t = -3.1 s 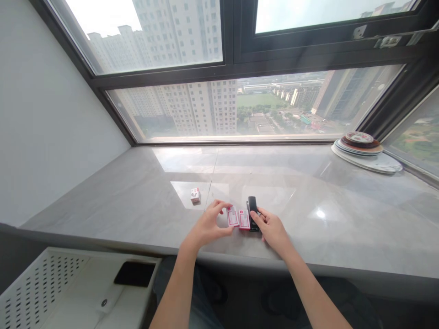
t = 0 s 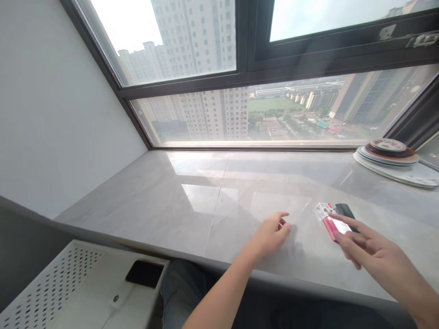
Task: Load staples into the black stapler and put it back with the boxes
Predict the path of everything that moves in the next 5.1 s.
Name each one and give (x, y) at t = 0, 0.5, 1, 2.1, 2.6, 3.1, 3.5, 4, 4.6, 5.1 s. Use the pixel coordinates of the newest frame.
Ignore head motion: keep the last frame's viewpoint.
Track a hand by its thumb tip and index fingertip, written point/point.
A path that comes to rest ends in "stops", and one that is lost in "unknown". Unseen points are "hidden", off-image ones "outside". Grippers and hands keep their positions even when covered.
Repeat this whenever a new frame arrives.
black stapler: (346, 216) (346, 216) (346, 216) (346, 216) (346, 216) (346, 216) (346, 216) (343, 221) (249, 213) (270, 222)
pink staple box: (339, 225) (339, 225) (339, 225) (339, 225) (339, 225) (339, 225) (339, 225) (339, 225) (238, 218) (226, 214)
small white patterned box: (324, 211) (324, 211) (324, 211) (324, 211) (324, 211) (324, 211) (324, 211) (324, 211) (242, 207) (242, 203)
left hand: (290, 223)/(289, 212) (248, 231)/(248, 215) (247, 231)/(247, 214) unknown
right hand: (336, 236)/(331, 217) (265, 234)/(264, 216) (265, 233)/(264, 215) unknown

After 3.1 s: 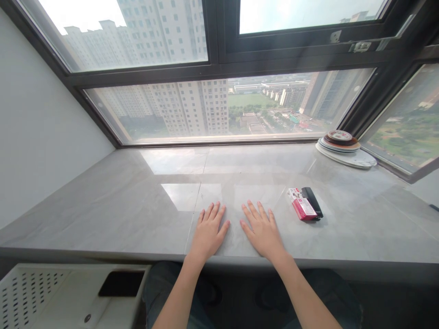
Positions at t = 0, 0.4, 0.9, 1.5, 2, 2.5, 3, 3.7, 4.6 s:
black stapler: (313, 202) (313, 202) (307, 202) (227, 206) (247, 211) (248, 211) (245, 211) (239, 213) (249, 212)
pink staple box: hidden hidden hidden hidden (217, 216) (217, 216) (216, 216) (235, 229) (236, 228)
pink staple box: hidden hidden hidden hidden (208, 211) (198, 201) (193, 202) stops
pink staple box: (306, 208) (306, 208) (306, 208) (215, 212) (204, 209) (187, 203) (179, 222) stops
small white patterned box: (295, 195) (295, 195) (295, 195) (216, 200) (213, 194) stops
right hand: (244, 222)/(243, 206) (282, 198)/(280, 185) (305, 202)/(302, 209) (227, 205)/(227, 205) (248, 209)/(249, 207) (248, 209)/(249, 206) (242, 213)/(248, 206) (242, 214)/(236, 204) (255, 221)/(252, 230)

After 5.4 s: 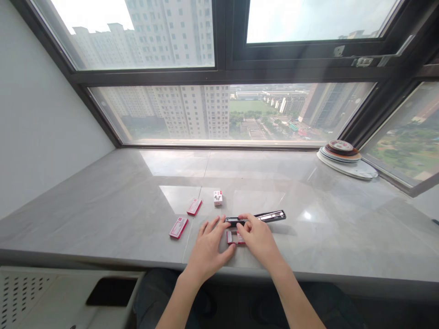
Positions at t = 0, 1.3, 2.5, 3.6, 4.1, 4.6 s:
black stapler: (252, 218) (252, 218) (238, 217) (245, 220) (224, 222) (187, 213)
small white patterned box: (217, 197) (217, 197) (217, 197) (217, 196) (216, 208) (181, 201)
left hand: (231, 244)/(234, 226) (224, 232)/(225, 235) (245, 244)/(247, 234) (221, 211)/(218, 195) (217, 221)/(219, 210) (180, 212)/(185, 203)
right hand: (241, 225)/(239, 221) (257, 233)/(261, 243) (237, 220)/(239, 216) (242, 216)/(240, 217) (225, 222)/(228, 211) (187, 214)/(187, 210)

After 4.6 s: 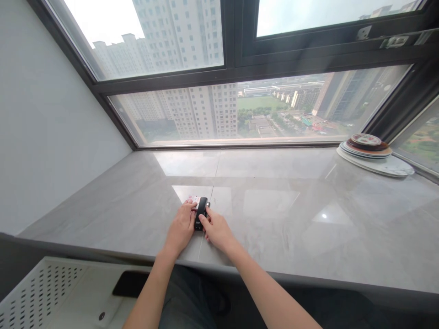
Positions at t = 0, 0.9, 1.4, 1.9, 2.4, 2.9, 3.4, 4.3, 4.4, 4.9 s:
left hand: (194, 212)/(199, 204) (192, 213)/(196, 204) (243, 232)/(246, 216) (253, 231)/(251, 211) (253, 231)/(251, 212) (252, 230)/(250, 212) (253, 231)/(249, 212) (250, 232)/(248, 214) (251, 232)/(249, 214) (249, 243)/(250, 222)
right hand: (201, 215)/(200, 210) (210, 214)/(212, 204) (264, 227)/(260, 209) (258, 230)/(256, 212) stops

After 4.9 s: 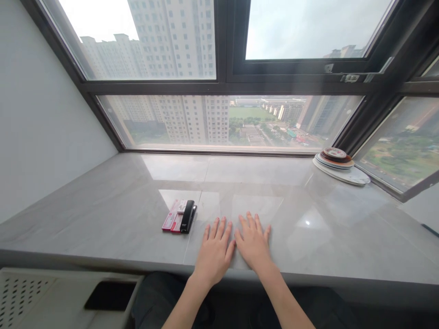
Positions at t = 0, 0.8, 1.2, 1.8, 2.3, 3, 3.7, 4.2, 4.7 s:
black stapler: (188, 217) (234, 209) (239, 207) (248, 212) stops
pink staple box: (177, 223) (177, 223) (177, 223) (177, 223) (206, 224) (235, 239) (242, 238) (246, 237) (246, 240)
left hand: (233, 243)/(235, 223) (225, 236)/(232, 226) (235, 232)/(236, 217) (224, 227)/(220, 213) (208, 236)/(210, 225) (230, 232)/(231, 237) (232, 243)/(237, 230) (232, 244)/(235, 232) (233, 231)/(236, 228)
right hand: (239, 230)/(241, 216) (233, 210)/(227, 201) (234, 203)/(235, 201) (285, 216)/(277, 213) (249, 237)/(244, 237) (238, 235)/(240, 241) (252, 233)/(251, 234) (258, 234)/(256, 235) (249, 246)/(247, 233)

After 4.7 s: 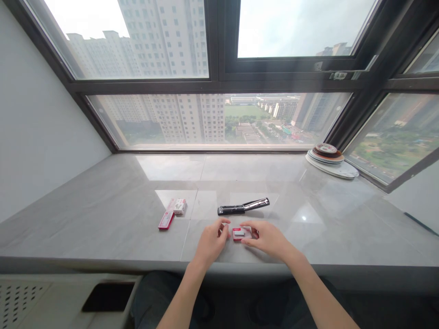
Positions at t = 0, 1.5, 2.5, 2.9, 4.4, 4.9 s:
black stapler: (243, 207) (250, 217) (247, 215) (253, 215) (244, 220) (244, 221)
pink staple box: (241, 234) (242, 234) (242, 234) (230, 223) (236, 230) (236, 230)
pink staple box: (166, 220) (166, 220) (166, 220) (166, 220) (180, 229) (236, 225)
left hand: (228, 226)/(231, 223) (235, 224)/(233, 217) (226, 226)/(240, 218) (227, 235)/(234, 216) (186, 234)/(183, 219) (237, 239)/(240, 221)
right hand: (244, 240)/(241, 228) (254, 224)/(254, 231) (241, 212)/(247, 212) (249, 207)/(255, 216) (245, 216)/(246, 216) (243, 217)/(245, 217)

